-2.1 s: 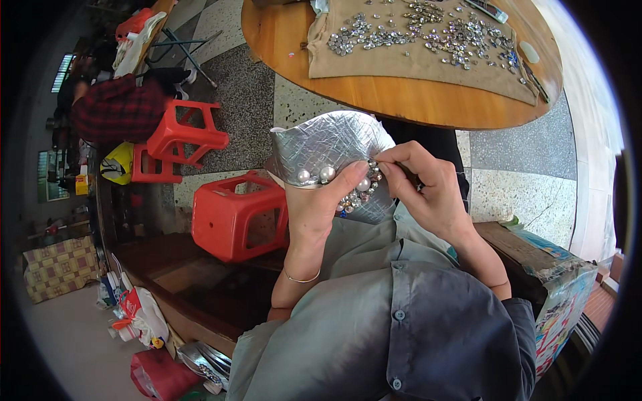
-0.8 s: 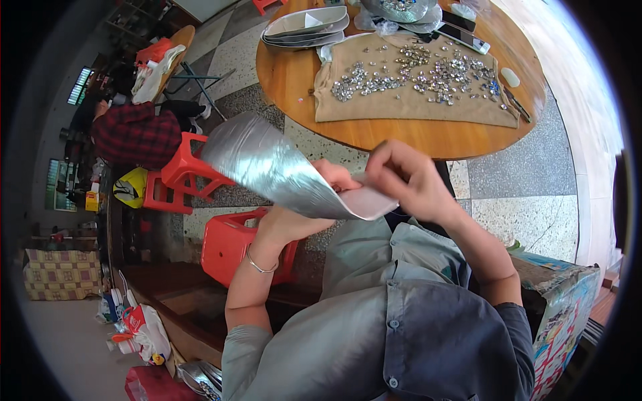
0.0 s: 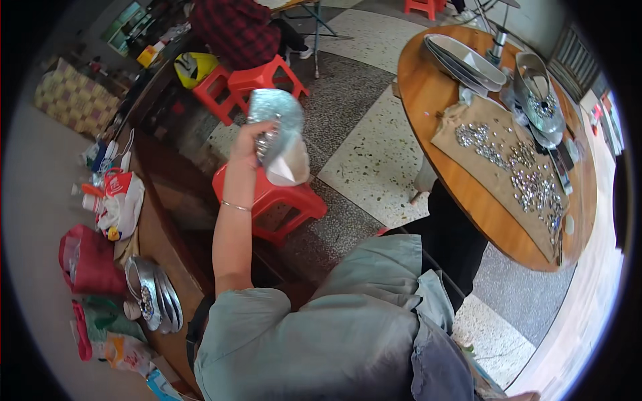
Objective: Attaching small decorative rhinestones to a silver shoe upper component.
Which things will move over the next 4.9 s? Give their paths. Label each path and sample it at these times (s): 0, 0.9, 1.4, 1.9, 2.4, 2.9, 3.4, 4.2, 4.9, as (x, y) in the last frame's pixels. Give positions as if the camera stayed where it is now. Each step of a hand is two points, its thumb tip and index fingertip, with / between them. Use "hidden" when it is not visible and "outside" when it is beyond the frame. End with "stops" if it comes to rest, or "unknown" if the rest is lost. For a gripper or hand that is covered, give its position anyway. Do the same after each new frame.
silver beaded shoe upper: (279, 135) (433, 217) (435, 221) (438, 227) (424, 219) (209, 139) (405, 161) (434, 160) (432, 161)
sewing needle with thread: hidden hidden hidden hidden (445, 240) hidden hidden (497, 164) (493, 168)
left hand: (275, 129)/(283, 121) (449, 225)/(447, 203) (447, 233)/(448, 207) (448, 236)/(449, 211) (446, 245)/(451, 217) (256, 127)/(239, 133) (406, 152)/(395, 136) (437, 158)/(430, 144) (436, 161)/(428, 146)
right hand: (551, 362)/(551, 368) (450, 232)/(449, 218) (444, 240)/(449, 221) (440, 247)/(461, 217) (455, 237)/(457, 232) (565, 363)/(568, 356) (499, 190)/(499, 181) (500, 172)/(501, 168) (497, 176)/(498, 171)

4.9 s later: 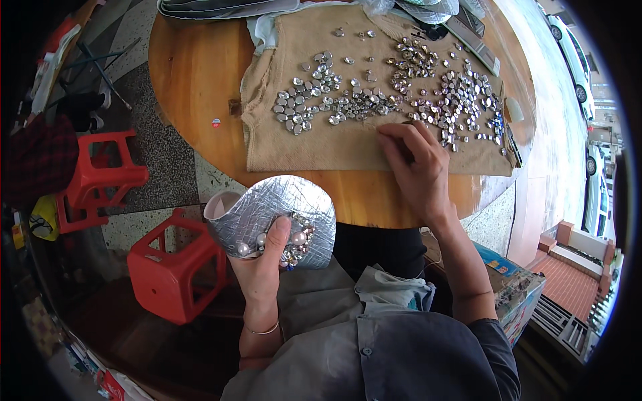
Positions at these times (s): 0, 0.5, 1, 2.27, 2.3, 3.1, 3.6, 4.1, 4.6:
silver beaded shoe upper: (277, 221) (275, 222) (278, 224) (280, 224) (279, 224) (308, 282) (306, 340) (318, 371) (315, 370)
sewing needle with thread: (376, 130) (374, 125) (372, 120) (366, 105) (366, 105) (332, 264) (345, 339) (353, 369) (352, 371)
small rhinestone: hidden hidden hidden (364, 102) (364, 102) (330, 264) (336, 336) (346, 368) (347, 368)
left hand: (281, 219)/(257, 196) (279, 221)/(257, 198) (282, 222)/(261, 199) (285, 223)/(266, 200) (285, 224)/(266, 200) (330, 280)/(318, 250) (332, 344)/(304, 311) (343, 374)/(327, 346) (344, 373)/(324, 346)

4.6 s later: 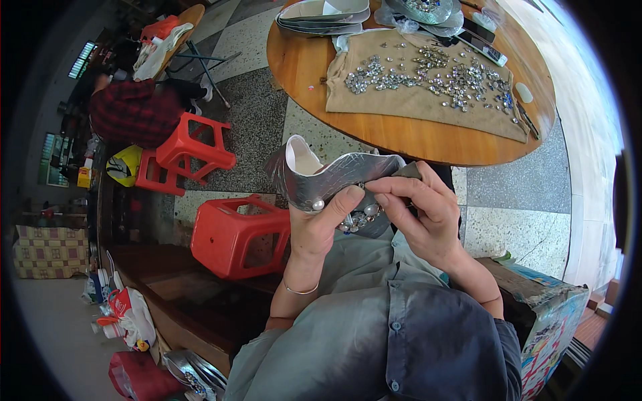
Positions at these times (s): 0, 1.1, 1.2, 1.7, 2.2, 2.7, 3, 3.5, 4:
silver beaded shoe upper: (336, 182) (343, 182) (343, 183) (349, 187) (353, 183) (357, 183) (357, 184) (355, 184) (361, 184)
sewing needle with thread: (364, 186) (368, 185) (369, 185) (400, 175) (426, 167) (387, 173) stops
left hand: (358, 193)/(348, 157) (364, 187)/(358, 158) (365, 188)/(359, 159) (367, 192)/(366, 164) (343, 165)/(348, 149) (363, 174)/(364, 153) (365, 175)/(365, 154) (374, 186)/(369, 161) (371, 181)/(372, 161)
right hand: (383, 196)/(377, 179) (383, 195)/(380, 181) (383, 194)/(381, 181) (392, 191)/(390, 183) (437, 161)/(435, 155) (403, 177)/(399, 171) (398, 183)/(394, 175) stops

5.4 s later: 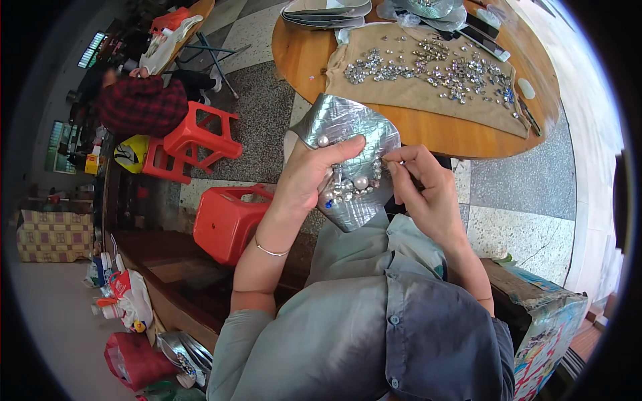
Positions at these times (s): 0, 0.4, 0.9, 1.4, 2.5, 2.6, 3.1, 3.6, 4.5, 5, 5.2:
silver beaded shoe upper: (347, 158) (339, 142) (305, 181) (297, 170) (262, 174) (294, 165) (333, 167) (349, 175) (366, 184) (353, 177) (353, 177)
sewing needle with thread: (383, 159) (397, 157) hidden hidden hidden hidden (365, 177) (389, 167) (424, 152) (431, 153) (409, 171)
left hand: (360, 140)/(362, 122) (377, 135)/(373, 115) (368, 186)/(385, 183) (374, 190)/(370, 176) (258, 158)/(259, 152) (298, 150)/(297, 140) (352, 157)/(351, 141) (356, 161)/(360, 147) (378, 183)/(379, 161) (365, 166)/(366, 153) (373, 169)/(375, 159)
right hand: (393, 170)/(394, 163) (407, 169)/(412, 163) (439, 148)/(440, 142) (406, 156)/(406, 158) (582, 161)/(581, 149) (514, 140)/(505, 134) (388, 165)/(384, 164) (460, 120)/(454, 116) (439, 139)/(433, 133) (434, 151)/(432, 148) (420, 176)/(421, 167)

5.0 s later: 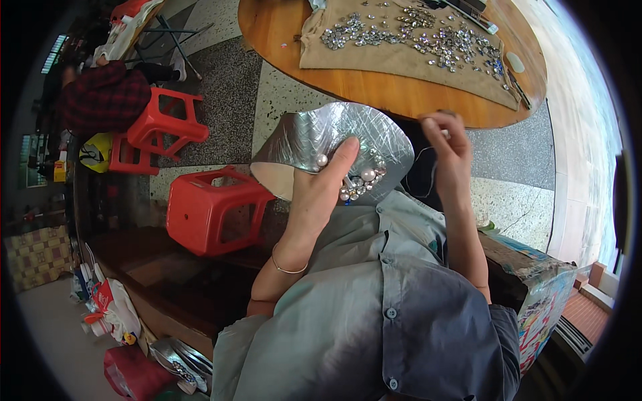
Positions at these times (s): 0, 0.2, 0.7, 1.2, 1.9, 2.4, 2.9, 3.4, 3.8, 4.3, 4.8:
silver beaded shoe upper: (341, 152) (341, 153) (347, 159) (355, 151) (351, 159) (350, 168) (358, 200) (343, 195) (317, 151) (344, 138) (339, 143)
sewing needle with thread: (423, 122) (406, 143) (391, 149) (410, 136) (391, 129) (404, 127) (414, 125) (421, 116) (427, 125) (399, 123) (372, 132)
left hand: (354, 140)/(353, 125) (364, 142)/(364, 131) (356, 140)/(363, 125) (372, 136)/(374, 119) (330, 121)/(356, 113) (345, 160)/(342, 132) (362, 206)/(364, 175) (346, 225)/(354, 182) (331, 144)/(322, 123) (342, 126)/(342, 119) (363, 135)/(361, 126)
right hand: (427, 121)/(425, 117) (418, 148)/(419, 138) (396, 154)/(396, 143) (417, 143)/(418, 135) (400, 134)/(398, 129) (384, 163)/(382, 161) (416, 127)/(419, 122) (422, 113)/(425, 108) (442, 126)/(441, 123) (408, 133)/(408, 127) (387, 138)/(388, 126)

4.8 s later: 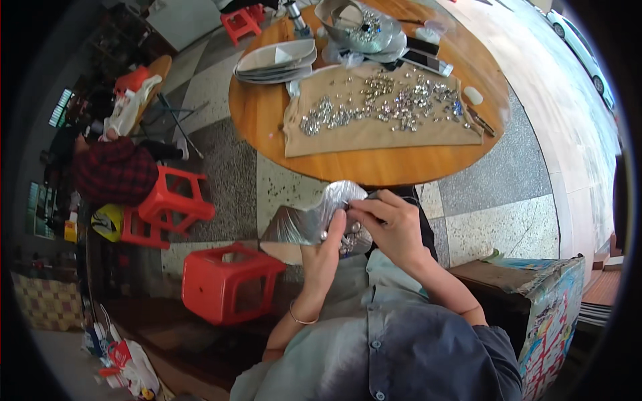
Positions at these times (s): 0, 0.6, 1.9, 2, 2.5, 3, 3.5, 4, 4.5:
silver beaded shoe upper: (321, 221) (334, 219) (343, 217) (345, 221) (336, 219) (337, 221) (338, 220) (346, 224) (327, 222)
sewing needle with thread: (347, 207) hidden hidden hidden (371, 188) (370, 191) (367, 193) (365, 196) (380, 198)
left hand: (339, 211)/(338, 203) (344, 214)/(340, 198) (335, 206)/(342, 190) (338, 206)/(342, 190) (341, 207)/(338, 190) (332, 206)/(339, 193) (354, 213)/(347, 193) (348, 214)/(346, 198) (313, 205)/(322, 198)
right hand: (361, 209)/(360, 199) (380, 201)/(374, 201) (380, 177)/(373, 180) (380, 178)/(373, 181) (385, 185)/(376, 186) (382, 192)/(373, 189) (381, 201)/(375, 197) (377, 197)/(371, 194) (392, 196)/(385, 199)

